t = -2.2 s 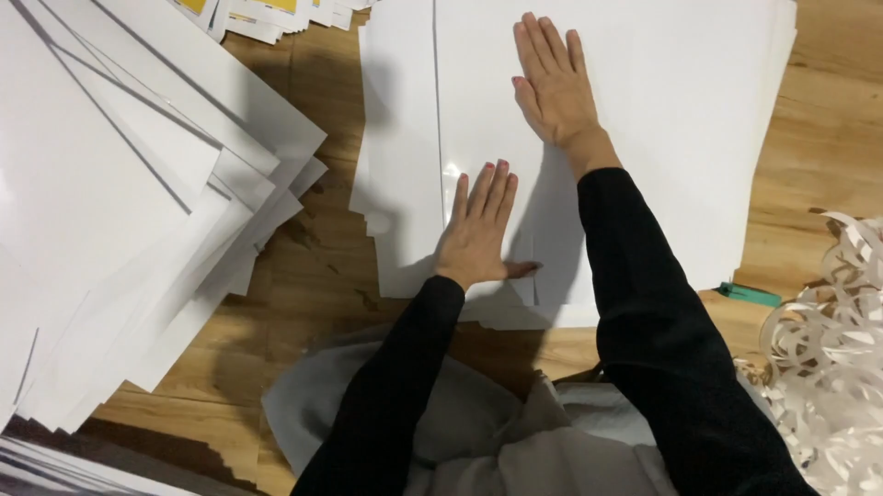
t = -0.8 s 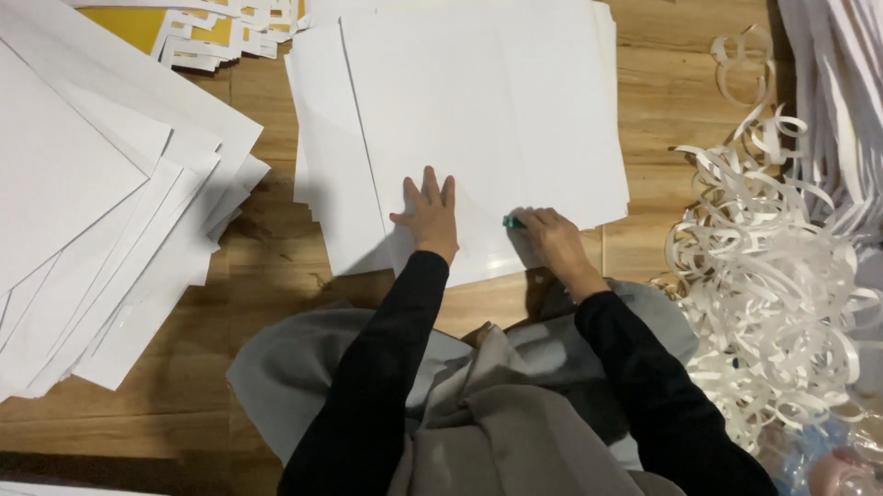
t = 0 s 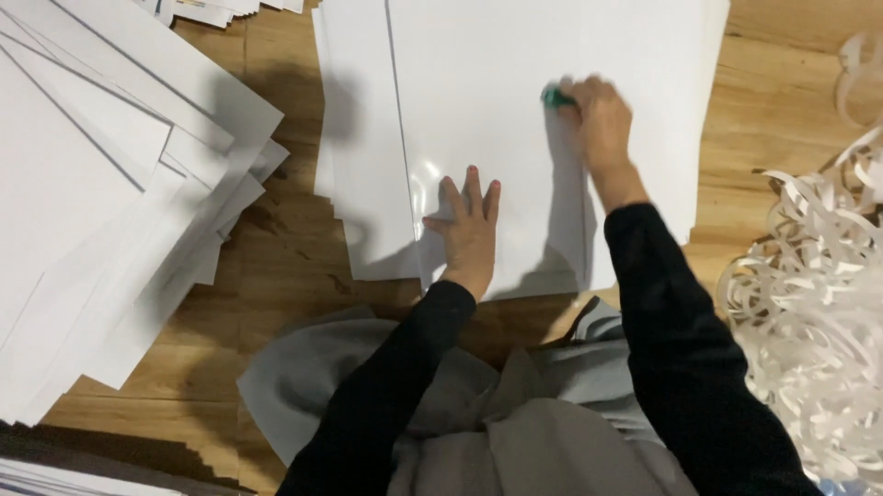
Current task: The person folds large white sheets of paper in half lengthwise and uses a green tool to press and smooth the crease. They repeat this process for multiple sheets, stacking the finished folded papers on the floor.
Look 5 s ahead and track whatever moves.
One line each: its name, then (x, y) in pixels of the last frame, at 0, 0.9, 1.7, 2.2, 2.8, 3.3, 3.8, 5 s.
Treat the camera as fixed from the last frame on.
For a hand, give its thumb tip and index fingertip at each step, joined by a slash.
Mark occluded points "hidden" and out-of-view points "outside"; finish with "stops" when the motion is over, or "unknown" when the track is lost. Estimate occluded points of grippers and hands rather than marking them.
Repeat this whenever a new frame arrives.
green tool: (559, 96) (560, 282) (693, 287) stops
large white paper sheet: (486, 131) (505, 152) (523, 154) (518, 153) (518, 157) (530, 152) (499, 148) (502, 139)
thin white paper strip: hidden hidden (473, 276) (471, 283) (573, 268) (665, 231) hidden hidden
left hand: (461, 240)/(494, 181) (457, 256)/(420, 206) (463, 267)/(467, 228) (460, 266)/(464, 227) (462, 267)/(466, 226) (474, 272)/(482, 238) (517, 309)/(509, 256) (488, 256)/(467, 225)
right hand: (568, 105)/(562, 92) (567, 312)/(571, 303) (480, 287)/(476, 283) (482, 296)/(477, 291) (609, 274)/(612, 270) (672, 236)/(672, 233) (577, 255)/(586, 257) (530, 254)/(556, 237)

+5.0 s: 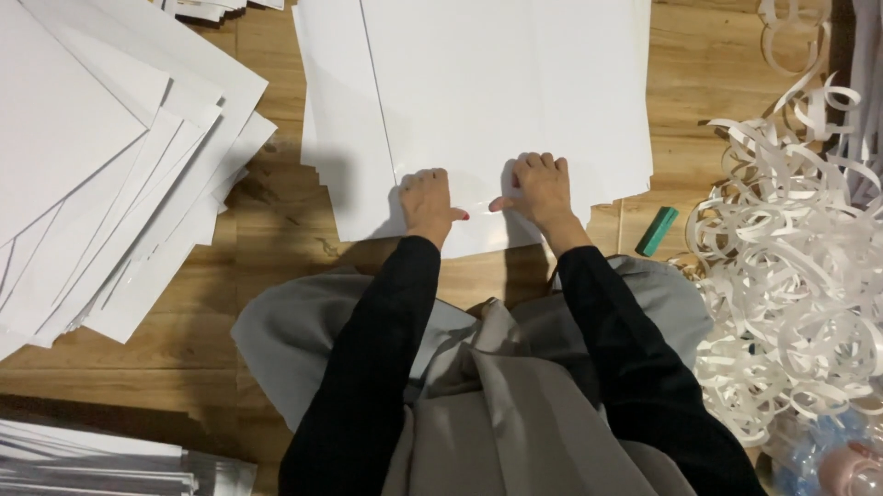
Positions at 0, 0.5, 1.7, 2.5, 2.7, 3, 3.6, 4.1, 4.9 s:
green tool: (657, 230) (657, 230) (664, 211) (585, 146) (465, 205) (512, 171) (554, 181) (540, 171) (428, 4)
large white paper sheet: (462, 99) (464, 91) (475, 103) (462, 94) (463, 98) (464, 99) (463, 93) (458, 94) (424, 80)
left hand: (462, 211)/(440, 183) (418, 224)/(407, 193) (454, 220)/(442, 171) (445, 217)/(432, 157) (445, 218)/(434, 157) (444, 217)/(433, 157) (445, 219)/(433, 157) (493, 237)/(500, 190) (459, 247)/(472, 203)
right hand: (499, 205)/(522, 186) (551, 201)/(569, 178) (657, 223)/(669, 220) (578, 168)/(575, 163) (472, 226)/(472, 218) (524, 192)/(522, 184) (526, 194)/(523, 186) (550, 181)/(540, 158) (428, 0)/outside

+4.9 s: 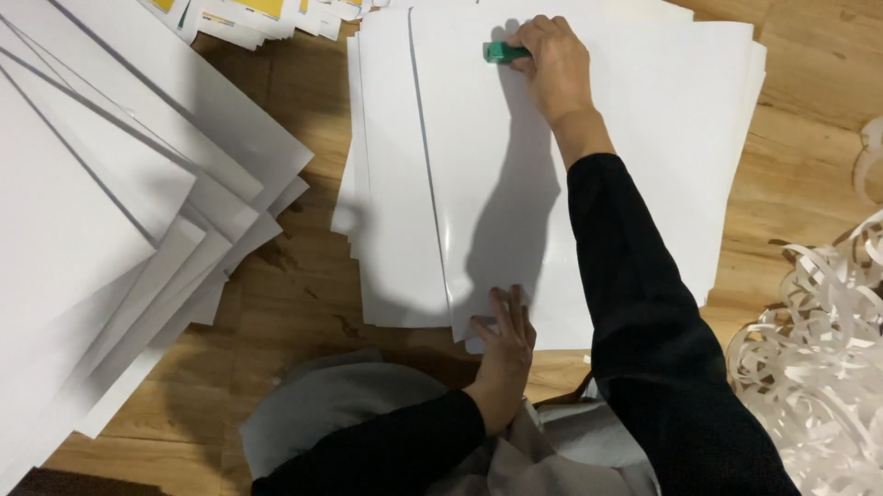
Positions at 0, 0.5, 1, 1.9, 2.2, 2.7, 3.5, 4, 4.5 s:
green tool: (506, 52) (538, 270) (773, 319) stops
large white paper sheet: (504, 172) (526, 191) (557, 221) outside outside outside hidden hidden hidden
large white paper sheet: hidden hidden (705, 213) (576, 211) (552, 198) (556, 230) (568, 192) (570, 173) (570, 177)
left hand: (504, 355)/(526, 308) (502, 340)/(526, 310) (488, 283)/(448, 260) outside (526, 351)/(538, 298) (571, 363)/(559, 325) (591, 283)/(566, 296) (599, 265)/(585, 284) (592, 264)/(576, 287)
right hand: (516, 63)/(513, 48) (563, 295)/(551, 292) (612, 338)/(620, 307) (627, 318)/(653, 323) (620, 310)/(644, 312) (624, 326)/(639, 289) (636, 149)/(670, 95) (643, 99)/(661, 55) (636, 102)/(649, 66)

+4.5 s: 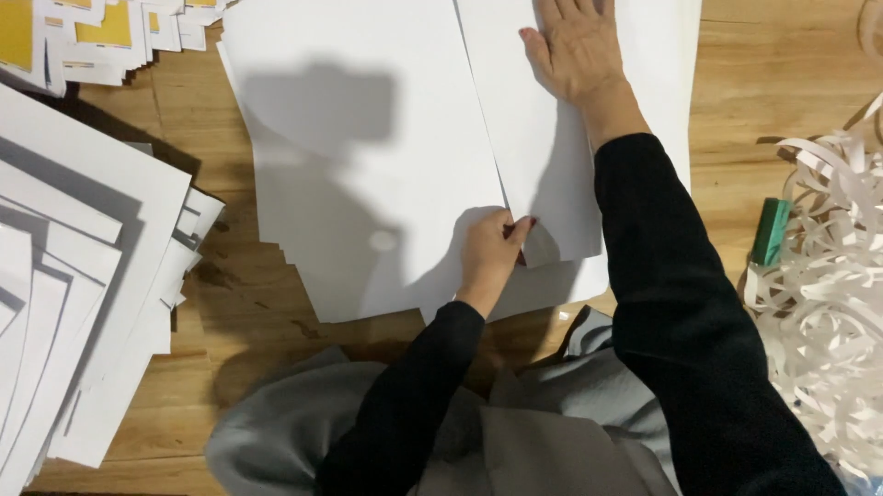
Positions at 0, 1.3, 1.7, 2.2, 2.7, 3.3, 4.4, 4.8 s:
green tool: (770, 231) (774, 212) (530, 256) (550, 94) (543, 96) (710, 256) (745, 283) (745, 283)
large white paper sheet: (469, 131) (434, 162) (418, 158) (402, 144) (413, 146) (428, 168) (447, 215) (423, 196)
left hand: (527, 218)/(513, 246) (507, 259)/(533, 191) (506, 256)/(517, 175) (505, 248)/(510, 169) (503, 245)/(512, 168) (506, 235)/(519, 232) (470, 240)/(470, 230) (472, 216)/(457, 241)
right hand: (526, 26)/outside (741, 236)/(797, 224) (559, 307)/(554, 261) (572, 98)/(564, 76) (568, 103)/(565, 94) (718, 281)/(740, 267) (559, 256)/(576, 206) (501, 165)/(495, 128)

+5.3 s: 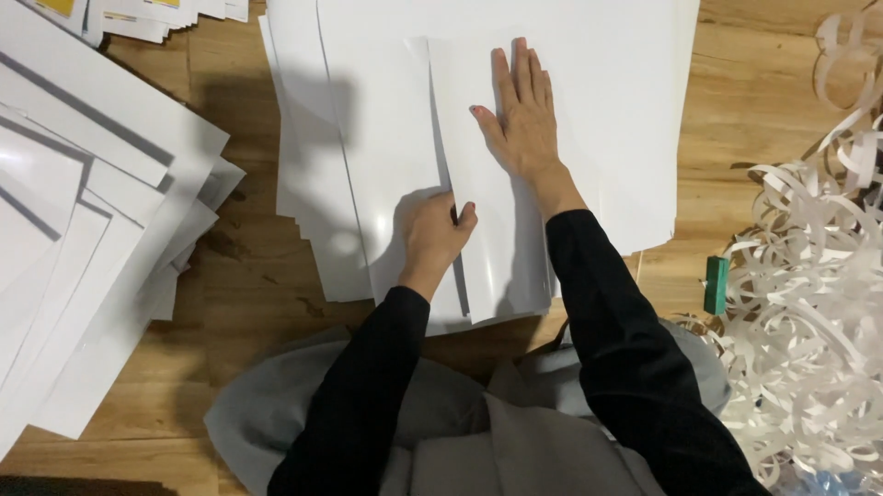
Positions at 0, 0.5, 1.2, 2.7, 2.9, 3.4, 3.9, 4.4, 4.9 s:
green tool: (716, 285) (716, 285) (716, 285) (721, 246) (670, 196) (512, 43) (587, 227) (655, 311) (655, 311)
large white paper sheet: (439, 172) (441, 161) (440, 164) (445, 172) (436, 168) (433, 154) (439, 166) (451, 190) (444, 190)
left hand: (470, 203)/(460, 227) (464, 194)/(454, 215) (461, 190)/(454, 200) (493, 267)/(519, 198) (495, 264)/(510, 190) (482, 244)/(498, 178) (490, 264)/(500, 183) (453, 324)/(431, 250) (439, 286)/(443, 257)
right hand: (476, 105)/(499, 52) (472, 90)/(490, 32) (473, 123)/(487, 64) (716, 255)/(735, 247) (569, 297)/(565, 282) (527, 43)/(511, 26) (539, 242)/(539, 232) (591, 298)/(597, 274) (468, 312)/(480, 264)

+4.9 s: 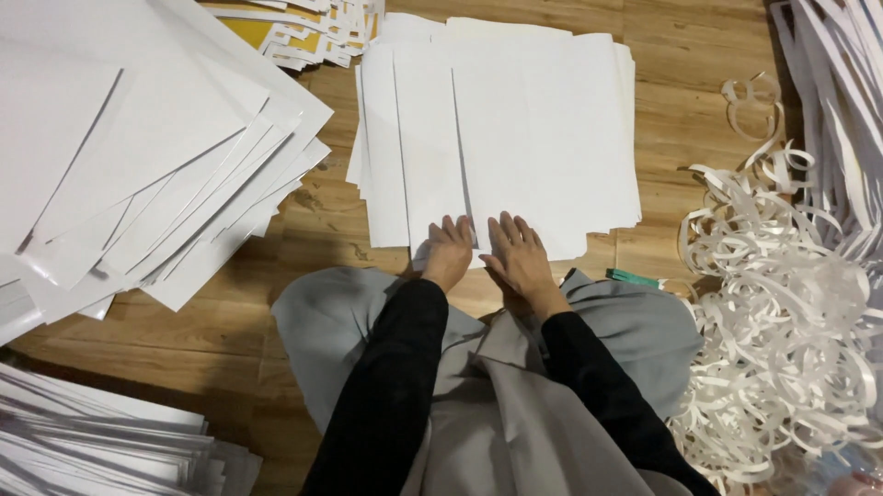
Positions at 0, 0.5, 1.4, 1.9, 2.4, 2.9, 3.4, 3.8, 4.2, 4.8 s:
large white paper sheet: (466, 163) (475, 161) (468, 151) (481, 172) (485, 156) (500, 139) (486, 152) (473, 151) (475, 146) (483, 145)
thin white paper strip: hidden (454, 224) (469, 167) (868, 212) hidden hidden hidden hidden hidden hidden
left hand: (460, 245)/(463, 220) (438, 220)/(441, 218) (429, 213)/(430, 224) (390, 211)/(396, 224) (402, 244)/(405, 238) (446, 241)/(449, 237) (430, 128)/(429, 110) (460, 147)/(453, 113) (492, 174)/(477, 124) (465, 157)/(466, 121)
right hand: (481, 256)/(491, 221) (463, 234)/(456, 217) (487, 166)/(485, 164) (860, 227)/(856, 221) (584, 186)/(593, 193) (573, 156)/(578, 129) (493, 160)/(497, 143) (488, 153)/(481, 125) (486, 149)/(480, 120) (481, 182)/(474, 151)

